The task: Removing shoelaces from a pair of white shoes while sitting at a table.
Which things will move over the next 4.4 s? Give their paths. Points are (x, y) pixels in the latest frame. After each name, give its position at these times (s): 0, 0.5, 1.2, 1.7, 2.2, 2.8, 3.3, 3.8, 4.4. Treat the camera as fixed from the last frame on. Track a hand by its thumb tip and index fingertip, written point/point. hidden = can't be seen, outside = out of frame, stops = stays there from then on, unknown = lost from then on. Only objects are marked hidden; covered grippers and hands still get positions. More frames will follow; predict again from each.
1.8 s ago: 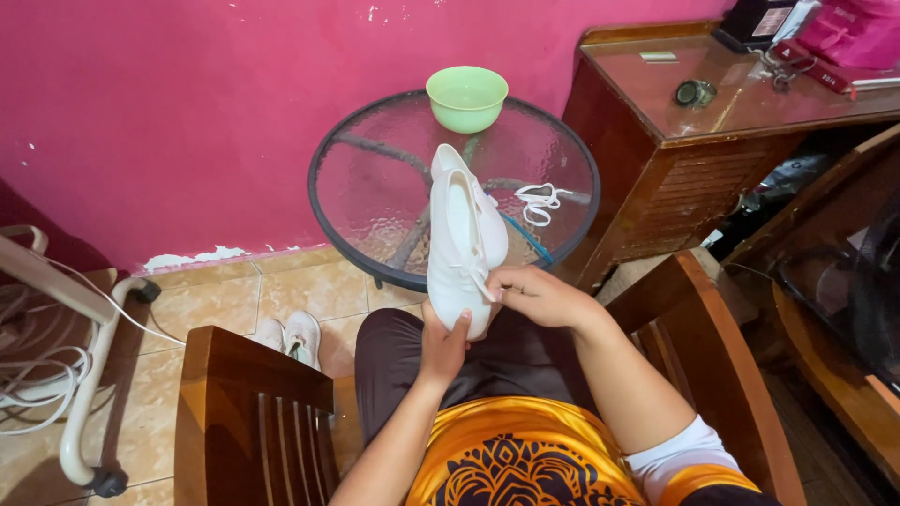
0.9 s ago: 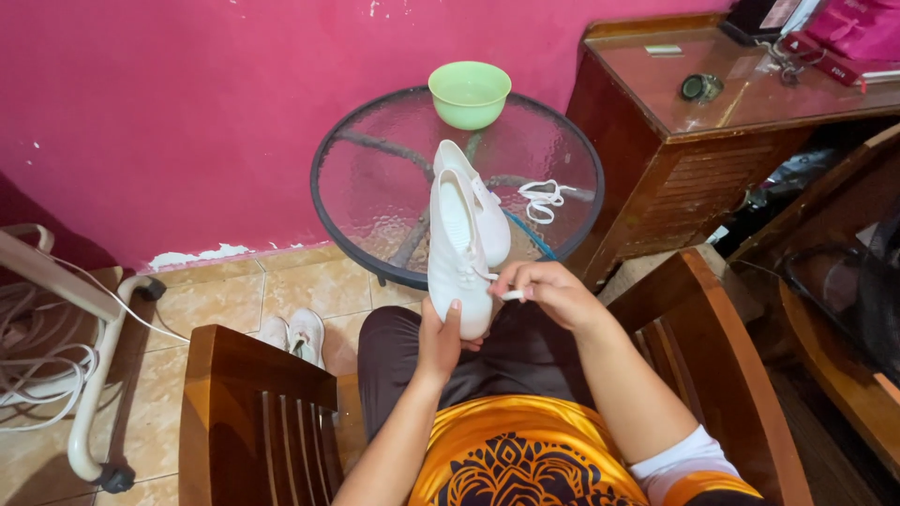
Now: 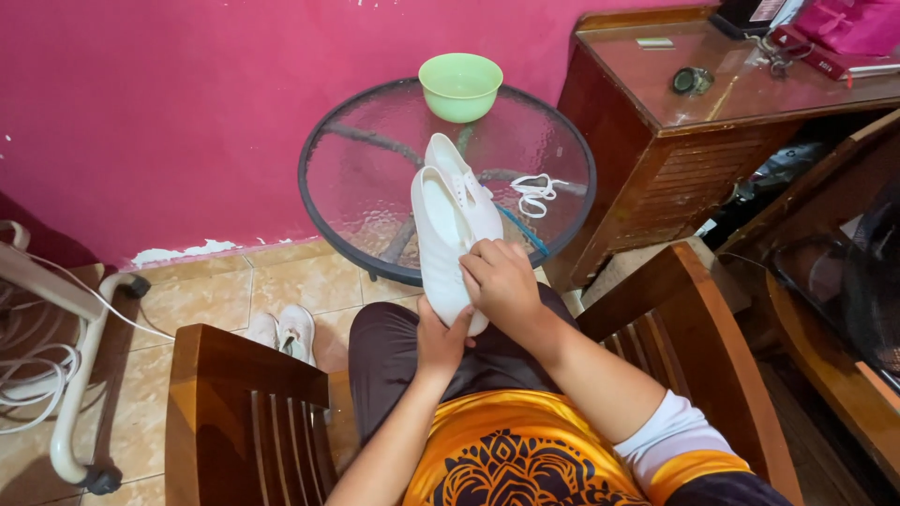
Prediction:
right hand: (462, 262)/(464, 263) (457, 280)/(461, 278) (456, 286)/(457, 287) (473, 273)/(471, 271) (466, 280)/(466, 281) (450, 292)/(455, 294) (467, 275)/(469, 279) (457, 292)/(458, 294) (461, 254)/(468, 249)

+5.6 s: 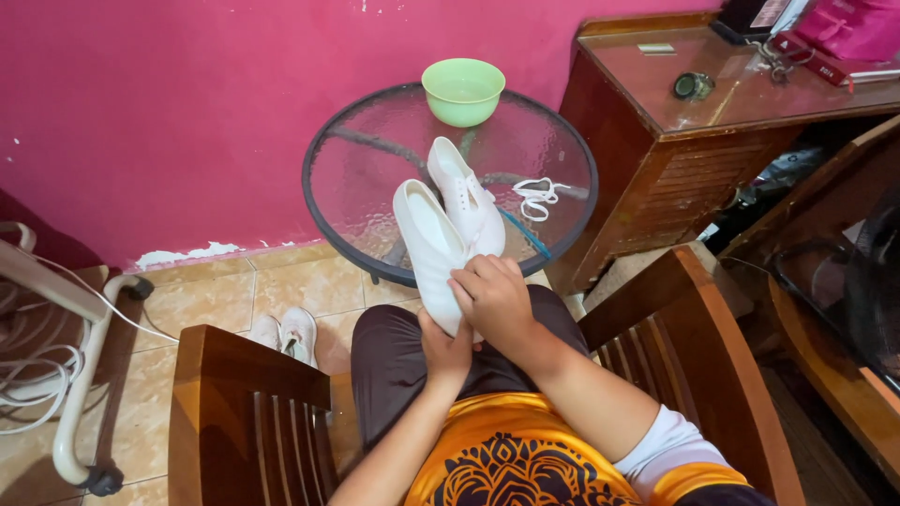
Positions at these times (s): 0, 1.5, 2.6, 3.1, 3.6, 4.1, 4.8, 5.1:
white shoe: (436, 257) (440, 256) (450, 263) stops
left hand: (468, 315)/(444, 310) (471, 313)/(444, 303) (455, 272)/(454, 255) (445, 259)/(442, 245) (437, 251)/(438, 255) (456, 263)/(459, 235) (411, 252)/(419, 249) (449, 267)/(455, 247)
right hand: (451, 278)/(457, 279) (460, 291)/(463, 287) (467, 258)/(453, 244) (472, 256)/(455, 242) (468, 244)/(456, 246) (474, 241)/(457, 245) (472, 249)/(472, 254) (467, 251)/(464, 255)

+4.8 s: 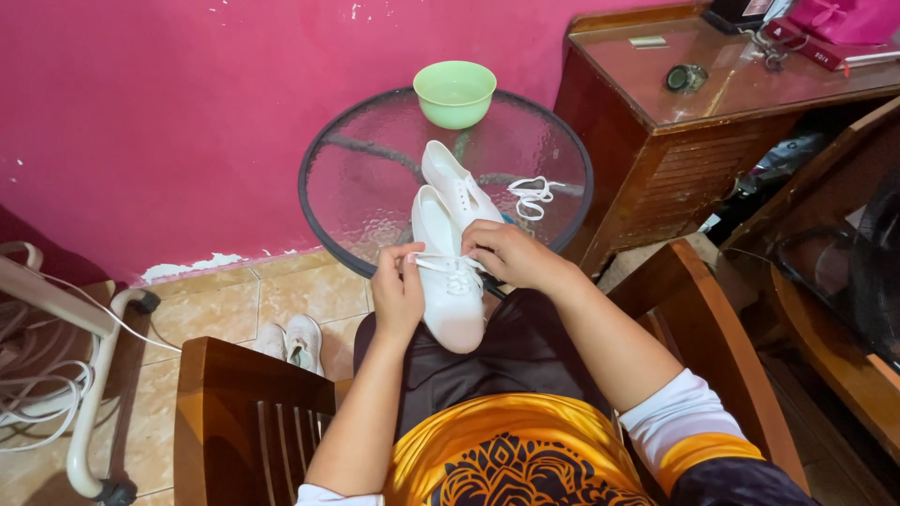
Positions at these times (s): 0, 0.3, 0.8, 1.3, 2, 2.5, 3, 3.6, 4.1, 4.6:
left hand: (407, 257)/(415, 253) (445, 270)/(451, 250) (431, 257)/(432, 254) (434, 293)/(437, 289) (444, 296)/(448, 251) (432, 265)/(439, 262) (437, 262)/(445, 257) (440, 260)/(448, 261) (438, 255)/(445, 251) (438, 259)/(443, 253)
right hand: (468, 252)/(467, 257) (462, 254)/(459, 258) (470, 253)/(464, 258) (476, 255)/(469, 252) (467, 267)/(457, 264) (454, 275)/(452, 274) (454, 272)/(446, 258) (468, 265)/(464, 256) (467, 246)/(462, 244) (472, 261)/(464, 258)

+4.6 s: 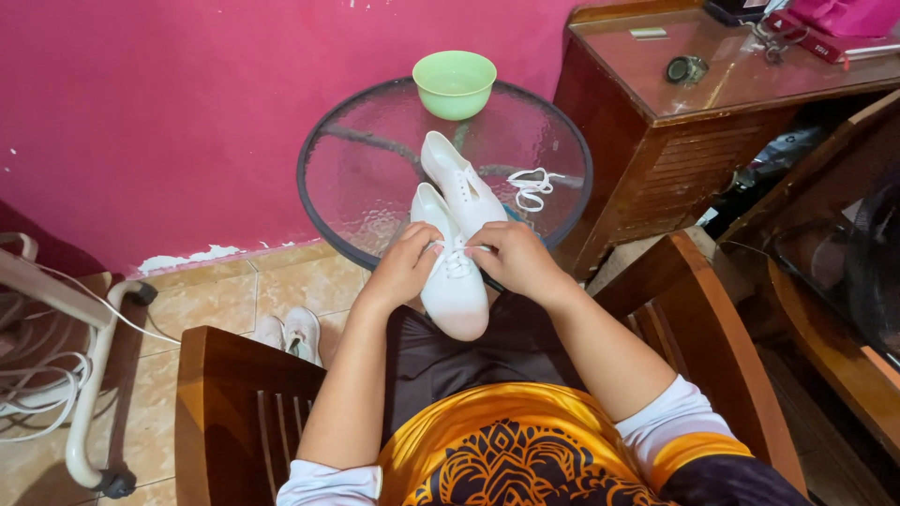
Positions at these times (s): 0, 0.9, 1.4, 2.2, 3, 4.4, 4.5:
white shoelace: (454, 256) (465, 250) (470, 252) (473, 256) (456, 262) (460, 256) (460, 255)
left hand: (437, 249)/(443, 243) (432, 254)/(435, 249) (433, 255)/(437, 252) (439, 259)/(437, 252) (440, 258)/(441, 249) (440, 266)/(437, 265) (443, 268)/(439, 264)
right hand: (472, 251)/(463, 248) (498, 233)/(495, 235) (511, 233)/(504, 239) (522, 215)/(512, 224) (467, 271)/(460, 255) (464, 263)/(477, 251) (466, 261)/(473, 248)

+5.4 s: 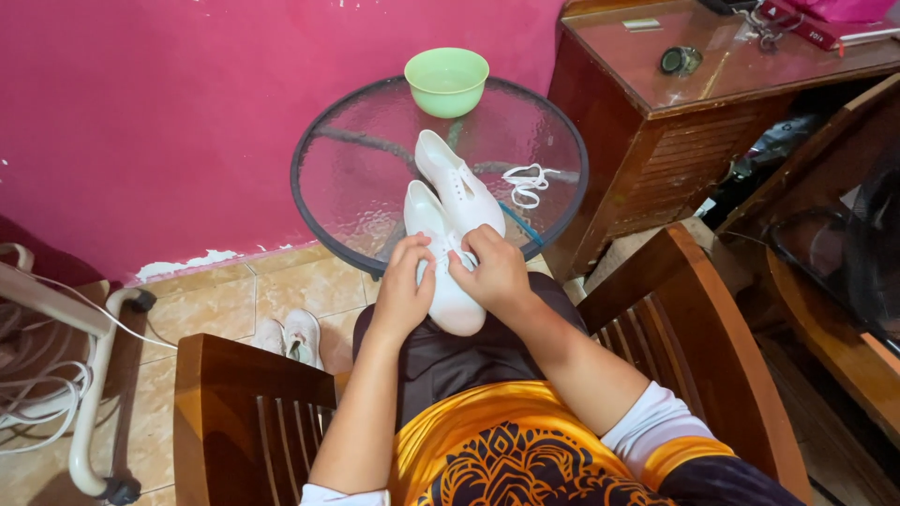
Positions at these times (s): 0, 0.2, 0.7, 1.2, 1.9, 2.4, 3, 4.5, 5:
white shoelace: (449, 253) (454, 252) (448, 255) (455, 255) (456, 253) (453, 255) (458, 252) (434, 269) (434, 268)
left hand: (432, 265)/(430, 262) (446, 262)/(447, 246) (416, 259)/(413, 259) (448, 255)/(446, 254) (446, 256)/(446, 249) (428, 253)/(428, 252) (450, 252)/(447, 254) (436, 263)/(445, 242) (434, 261)/(433, 255)
right hand: (452, 256)/(468, 254) (454, 258)/(469, 253) (452, 260)/(470, 257) (459, 265)/(468, 257) (459, 262)/(468, 254) (459, 262)/(468, 255) (462, 260)/(470, 256) (456, 271)/(437, 250) (449, 264)/(451, 266)

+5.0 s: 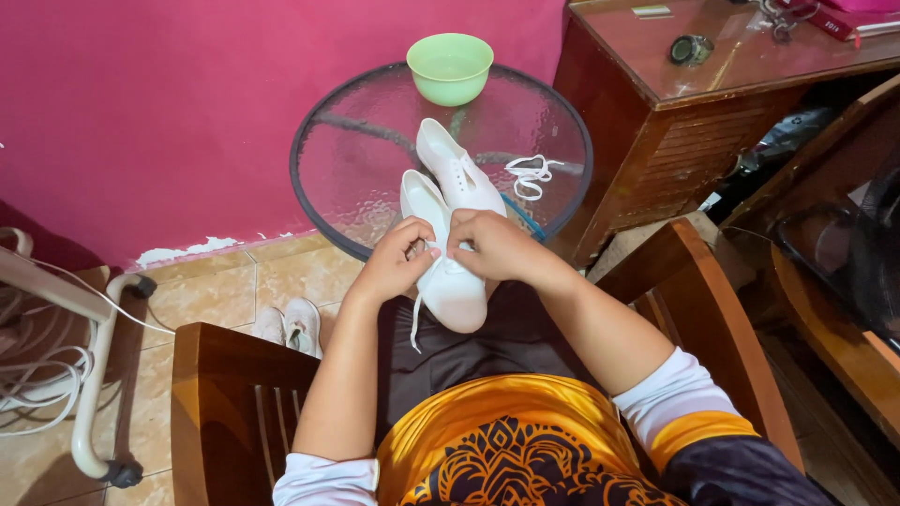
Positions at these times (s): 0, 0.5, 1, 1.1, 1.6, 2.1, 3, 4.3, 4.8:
white shoelace: (435, 260) (443, 245) (454, 244) (457, 244) (444, 254) (444, 254) (472, 244) (458, 250) (461, 251)
left hand: (435, 253)/(434, 246) (437, 244)/(431, 239) (436, 242)/(431, 239) (437, 241)/(431, 238) (436, 246)/(431, 244) (436, 247)/(431, 244) (435, 243)/(430, 243) (449, 251)/(445, 228) (453, 263)/(444, 254)
right hand: (451, 256)/(452, 258) (455, 241)/(436, 229) (453, 210)/(442, 217) (460, 207)/(451, 213) (453, 252)/(450, 253) (451, 250)/(447, 252) (534, 186)/(534, 185) (471, 251)/(469, 237) (462, 281)/(479, 261)

